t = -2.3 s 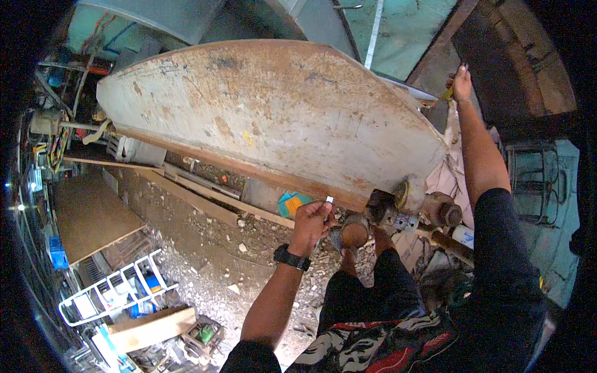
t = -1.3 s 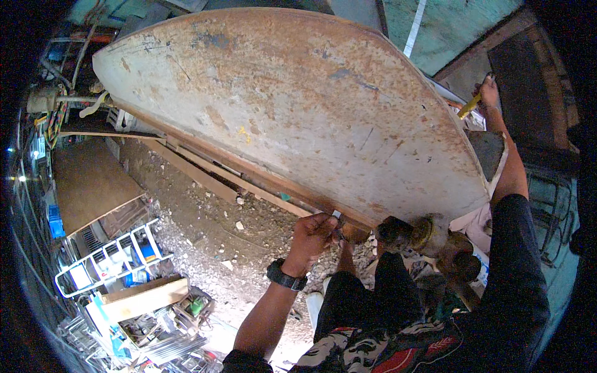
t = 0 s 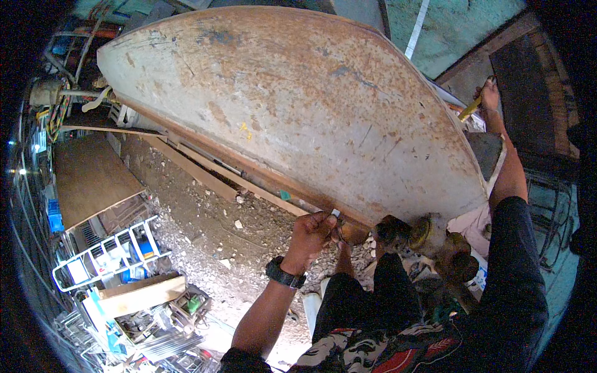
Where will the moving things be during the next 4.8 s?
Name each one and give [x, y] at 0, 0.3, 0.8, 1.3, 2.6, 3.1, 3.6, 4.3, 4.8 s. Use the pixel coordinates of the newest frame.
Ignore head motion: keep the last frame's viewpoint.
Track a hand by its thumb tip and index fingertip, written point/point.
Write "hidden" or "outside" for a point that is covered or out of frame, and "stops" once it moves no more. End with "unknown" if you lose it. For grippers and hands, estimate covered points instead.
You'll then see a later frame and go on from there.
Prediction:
yellow clamp lever: [471, 107] [463, 110] [482, 186] [471, 259] [444, 297] stops
bending brake arm with cylindrical counterweight: hidden hidden hidden hidden hidden hidden hidden [568, 104] [537, 89]
left hand: [334, 219]/[338, 228] [334, 218]/[336, 228] [332, 210]/[334, 219] [337, 197]/[340, 204] [447, 332]/[462, 320] [372, 302]/[376, 288] [362, 277]/[360, 271] [373, 289]/[365, 277] [378, 306]/[363, 296]
right hand: [482, 80]/[482, 81] [482, 80]/[476, 84] [522, 171]/[508, 159] [489, 236]/[479, 226] [461, 334]/[472, 325] unknown

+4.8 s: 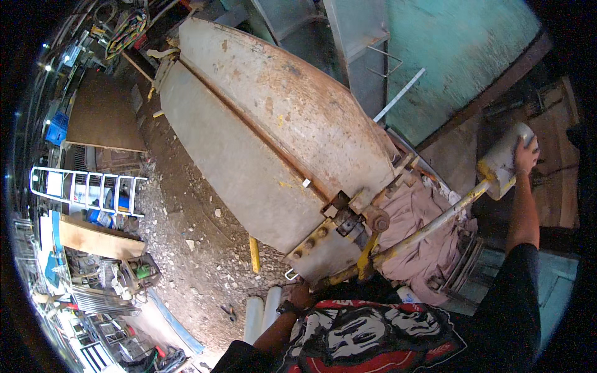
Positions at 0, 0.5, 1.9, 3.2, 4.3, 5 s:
bending brake arm with cylindrical counterweight: [506, 162] [495, 163] [487, 167] [537, 166] [569, 237] [547, 324]
left hand: [317, 295]/[308, 282] [312, 299]/[303, 293] [307, 306]/[297, 293] [318, 282]/[315, 277] [310, 182]/[312, 178] [311, 183]/[314, 180]
right hand: [521, 135]/[536, 135] [509, 136]/[523, 136] [499, 142]/[512, 142] [537, 157]/[558, 174] unknown

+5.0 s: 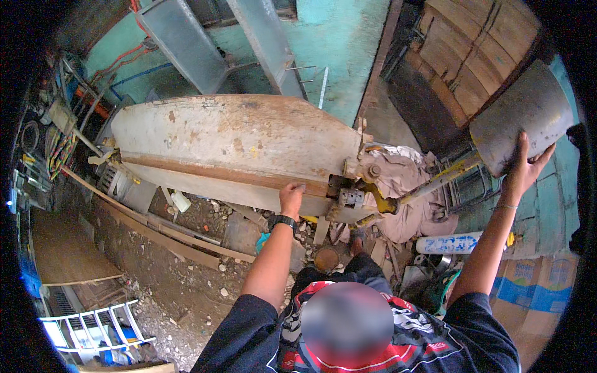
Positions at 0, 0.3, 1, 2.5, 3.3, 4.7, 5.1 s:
thin silver metal strip: [298, 186] [301, 189] [301, 198] [304, 194] [296, 216] [330, 203] [327, 202]
yellow clamp lever: [380, 199] [380, 199] [382, 196] [373, 143] [374, 135] stops
bending brake arm with cylindrical counterweight: [521, 118] [520, 120] [517, 136] hidden hidden hidden hidden
left hand: [303, 189]/[304, 186] [299, 213]/[295, 202] [310, 211]/[297, 199] [308, 199]/[304, 196] [292, 243]/[285, 245] [331, 217]/[331, 220] [327, 214]/[327, 215]
right hand: [524, 132]/[549, 140] [524, 135]/[550, 148] [397, 197]/[397, 189] [374, 136]/[377, 131] [372, 132]/[376, 130] [368, 131]/[372, 131] [376, 132]/[378, 128]

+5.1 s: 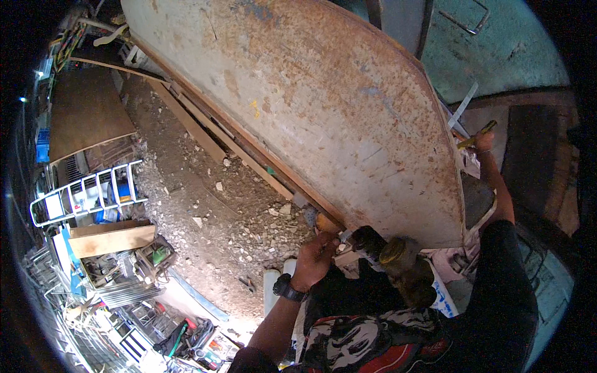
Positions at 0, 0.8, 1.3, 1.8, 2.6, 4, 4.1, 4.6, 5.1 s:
thin silver metal strip: [343, 236] [317, 235] [322, 216] stops
yellow clamp lever: [475, 137] [483, 129] [489, 130] hidden hidden hidden hidden [498, 131] [499, 134]
left hand: [335, 242]/[337, 238] [300, 257]/[299, 245] [320, 223]/[319, 214] [324, 223]/[321, 213] [323, 218]/[320, 212] stops
right hand: [476, 134]/[481, 131] [474, 138]/[477, 138] [480, 144]/[483, 145] [484, 146]/[486, 146] [481, 150]/[484, 150] [484, 148]/[486, 147] [484, 148]/[486, 147] [484, 146]/[486, 145] [485, 143]/[487, 142]

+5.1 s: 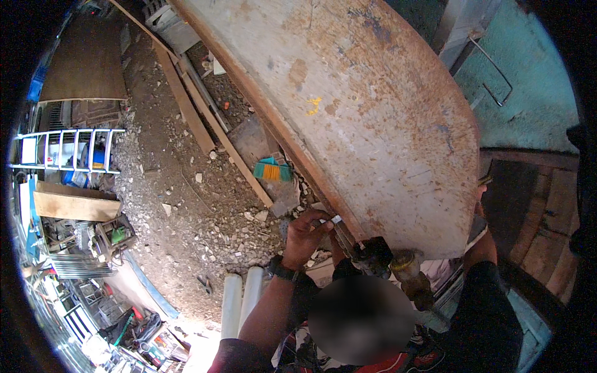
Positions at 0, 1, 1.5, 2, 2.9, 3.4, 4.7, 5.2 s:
thin silver metal strip: [335, 220] [325, 235] [322, 248] stops
yellow clamp lever: [485, 181] [487, 227] [438, 287] [430, 288] [389, 317] stops
left hand: [331, 224]/[329, 218] [320, 226]/[318, 210] [255, 248]/[254, 237] [232, 253]/[234, 247] [253, 254]/[254, 250] [252, 253]/[255, 248] [302, 275]/[305, 274] [308, 287]/[307, 281]
right hand: [470, 187]/[472, 186] [479, 219]/[481, 215] [446, 288]/[440, 279] [461, 300]/[452, 280] [395, 336]/[397, 324] outside unknown

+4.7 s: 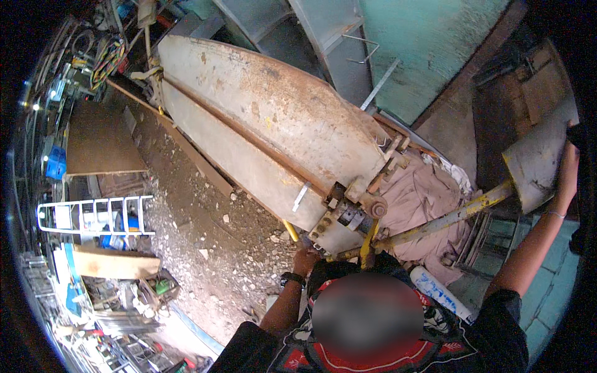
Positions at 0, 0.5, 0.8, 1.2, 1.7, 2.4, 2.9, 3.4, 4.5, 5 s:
bending brake arm with cylindrical counterweight: hidden [524, 137] [508, 131] [499, 131] [493, 132] [490, 133] [485, 137] [481, 139] [496, 133] [518, 130]
left hand: [314, 252]/[317, 252] [327, 269]/[325, 265] [330, 283]/[323, 273] [327, 287]/[321, 281] [329, 290]/[319, 283] [330, 290]/[319, 284] [326, 293]/[316, 287] [325, 298]/[317, 292] [331, 294]/[321, 283] [332, 274]/[326, 266]

